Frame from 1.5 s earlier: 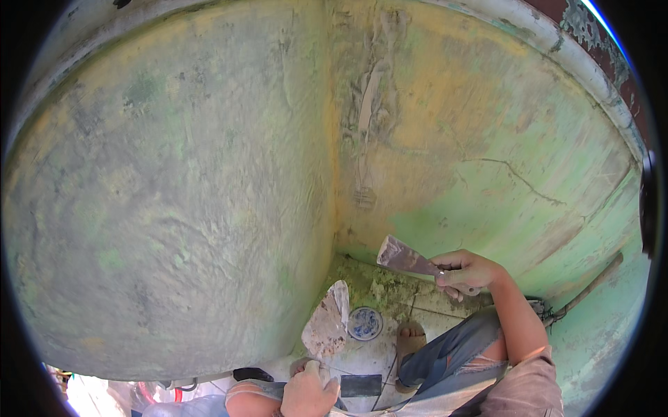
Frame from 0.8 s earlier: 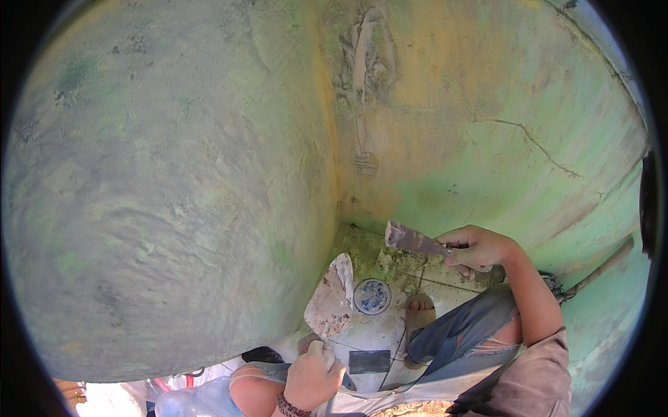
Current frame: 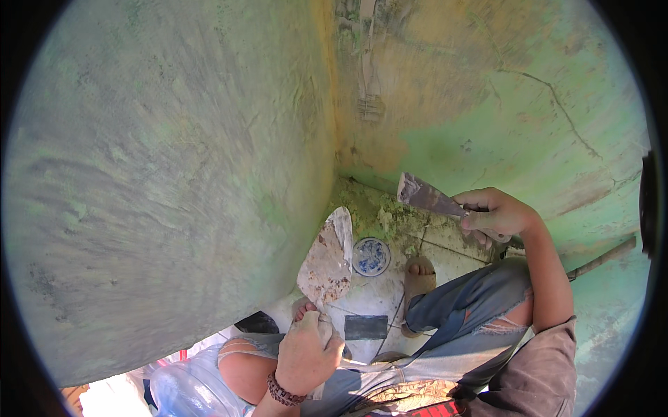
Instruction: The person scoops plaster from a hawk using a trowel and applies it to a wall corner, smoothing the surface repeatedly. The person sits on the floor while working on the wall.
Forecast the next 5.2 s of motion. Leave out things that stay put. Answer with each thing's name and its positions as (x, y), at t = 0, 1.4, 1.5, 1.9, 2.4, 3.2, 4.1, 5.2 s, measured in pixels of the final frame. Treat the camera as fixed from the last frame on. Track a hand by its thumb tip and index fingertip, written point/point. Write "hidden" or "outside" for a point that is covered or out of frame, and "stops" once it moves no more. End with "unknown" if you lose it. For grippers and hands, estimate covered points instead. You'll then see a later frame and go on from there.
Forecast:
rusty pointed trowel: (325, 273) (325, 283) (325, 282) (322, 278) (321, 274) (327, 274) (329, 297) (316, 289)
putty knife with grey handle: (447, 206) (445, 204) (446, 204) (448, 208) (454, 218) (469, 205) (413, 134) (404, 136)
left hand: (337, 336)/(319, 325) (330, 345)/(324, 333) (330, 344)/(321, 330) (328, 337)/(317, 320) (331, 340)/(316, 323) (336, 336)/(320, 323) (360, 314)/(356, 314) (346, 312)/(342, 314)
right hand: (467, 225)/(453, 207) (458, 217)/(448, 204) (459, 218)/(449, 205) (460, 217)/(453, 207) (466, 227)/(457, 216) (481, 217)/(469, 206) (435, 142)/(418, 133) (427, 155)/(405, 140)

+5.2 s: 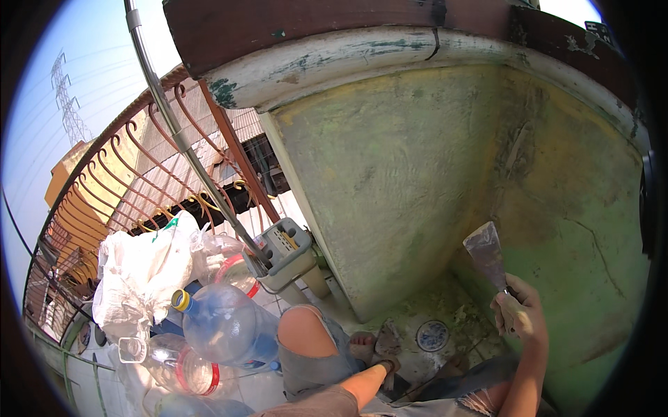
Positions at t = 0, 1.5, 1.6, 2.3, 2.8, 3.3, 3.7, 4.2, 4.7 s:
rusty pointed trowel: (387, 343) (375, 353) stops
putty knife with grey handle: (497, 275) (512, 270) (517, 283) (537, 311) (540, 313) (550, 329) (533, 317) (543, 317) (508, 303)
left hand: (394, 372)/(390, 372) (411, 315)/(401, 309) (424, 295)/(413, 289) (401, 257)/(412, 228) (419, 261)/(426, 229) (431, 259)/(438, 226) (408, 242)/(407, 208) (431, 268)/(439, 240) (401, 276)/(401, 256)
right hand: (502, 296)/(497, 277) (514, 291)/(505, 270) (517, 300)/(511, 276) (527, 328)/(520, 314) (529, 331)/(522, 315) (539, 346)/(532, 330) (524, 334)/(516, 314) (530, 328)/(522, 325) (493, 313)/(485, 314)

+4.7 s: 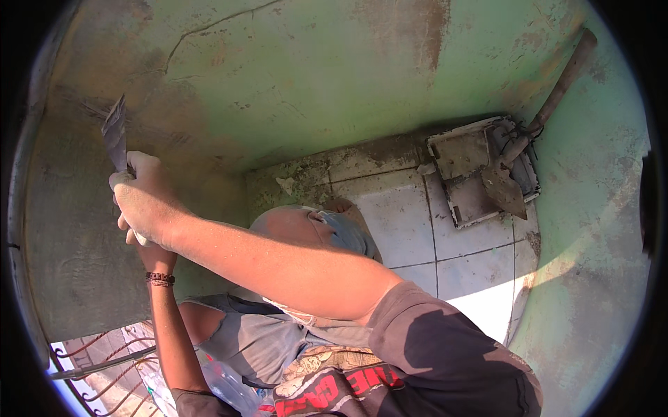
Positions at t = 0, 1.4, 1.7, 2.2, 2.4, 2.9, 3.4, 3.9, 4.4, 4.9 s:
putty knife with grey handle: (120, 158) (219, 135) (220, 127) (227, 142) (231, 163) (239, 180) (247, 165) (248, 156) (242, 141) (237, 154)
left hand: (170, 223)/(155, 216) (189, 231)/(181, 226) (166, 233)/(162, 228) (175, 241)/(172, 236) (180, 242)/(178, 237) (201, 257)/(195, 253) (198, 261)/(191, 254) stops
right hand: (121, 178)/(119, 187) (215, 131)/(224, 133) (213, 131)/(227, 121) (221, 142)/(234, 138) (221, 158)/(237, 156) (237, 175)/(248, 178) (262, 170)/(245, 161) (272, 159)/(247, 153) (268, 143)/(243, 139) (260, 156)/(234, 149)

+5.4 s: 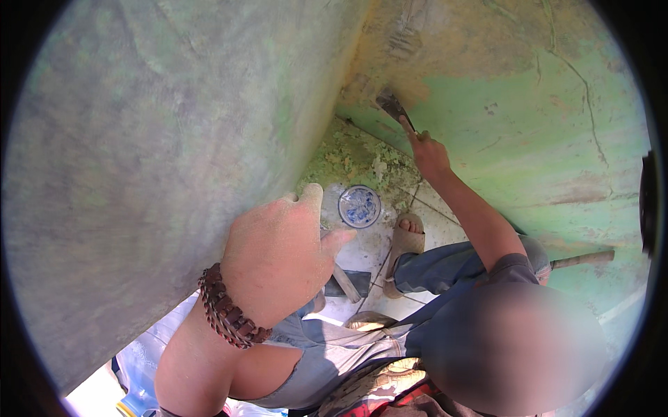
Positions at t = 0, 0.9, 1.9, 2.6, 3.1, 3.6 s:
putty knife with grey handle: (401, 116) (381, 102) (358, 131) (332, 104) (328, 103) (331, 94)
left hand: (344, 236)/(309, 204) (370, 234)/(337, 200) (367, 273)/(334, 236) (362, 274)/(333, 230) (370, 273)/(340, 227) (379, 277)/(347, 228)
right hand: (414, 144)/(400, 116) (401, 127)/(383, 100) (350, 144)/(354, 134) (320, 118)/(326, 116) (319, 116)/(339, 107) (320, 112)/(338, 102)

